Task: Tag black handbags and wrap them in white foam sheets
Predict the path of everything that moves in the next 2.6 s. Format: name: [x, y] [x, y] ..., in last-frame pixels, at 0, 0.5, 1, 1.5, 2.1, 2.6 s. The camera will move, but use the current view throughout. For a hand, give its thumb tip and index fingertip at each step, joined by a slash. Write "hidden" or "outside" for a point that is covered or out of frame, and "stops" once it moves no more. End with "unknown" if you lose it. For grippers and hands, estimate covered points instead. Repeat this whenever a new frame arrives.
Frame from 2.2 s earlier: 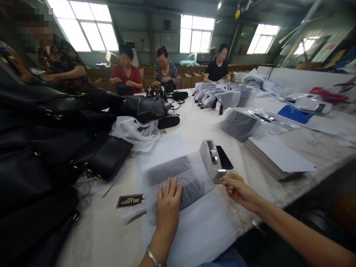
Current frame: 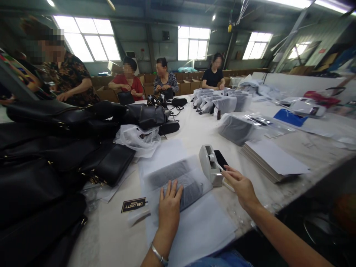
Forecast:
strip of clear tape: [219, 167] [220, 177] [192, 178] [164, 180] hidden hidden
left hand: [175, 196]/[183, 185] [176, 196]/[182, 185] [164, 192]/[172, 178] [163, 188]/[159, 170] [157, 186]/[162, 172] [162, 183]/[159, 169]
right hand: [222, 171]/[220, 171] [219, 181]/[219, 183] unknown

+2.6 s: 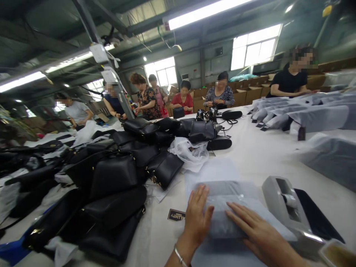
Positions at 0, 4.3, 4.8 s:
left hand: [211, 207]/[208, 189] [22, 254]/[17, 239] outside

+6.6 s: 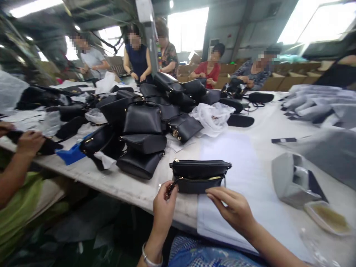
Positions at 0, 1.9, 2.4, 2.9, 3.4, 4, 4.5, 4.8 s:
black handbag with gold zipper: [199, 176] [179, 180] [163, 179] [157, 179] [159, 179] [167, 178] [172, 171] [172, 168]
black brand hang tag: [224, 182] outside [237, 255] [230, 234] [227, 227] outside hidden hidden
left hand: [177, 187]/[174, 182] [232, 222]/[226, 222] [222, 212]/[215, 206] [219, 212]/[215, 207] [218, 210]/[217, 205] [222, 217]/[217, 211] [219, 207]/[217, 203] [220, 203]/[216, 201]

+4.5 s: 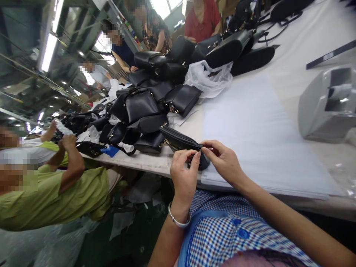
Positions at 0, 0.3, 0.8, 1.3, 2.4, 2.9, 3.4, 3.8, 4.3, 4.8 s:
black handbag with gold zipper: [185, 145] [183, 143] [182, 144] [181, 144] [181, 145] [178, 146] [178, 146] [177, 146] [178, 142] [180, 145]
black brand hang tag: hidden hidden hidden hidden [199, 163] [197, 164] [196, 161] [196, 164] [196, 174] [193, 159]
left hand: [198, 154]/[198, 152] [199, 151]/[198, 151] [197, 156]/[198, 156] [197, 151]/[197, 150] [190, 155]/[190, 153] [190, 158]/[193, 158] [188, 157]/[190, 155] [185, 158]/[187, 155] [187, 149]/[189, 150] [185, 161]/[187, 161]
right hand: [203, 149]/[200, 145] [202, 150]/[201, 146] [203, 149]/[200, 145] [202, 149]/[199, 146] [200, 149]/[196, 148] [200, 147]/[196, 146] [203, 154]/[201, 150] [197, 164]/[196, 165] [196, 171]/[194, 171] [188, 164]/[188, 169]

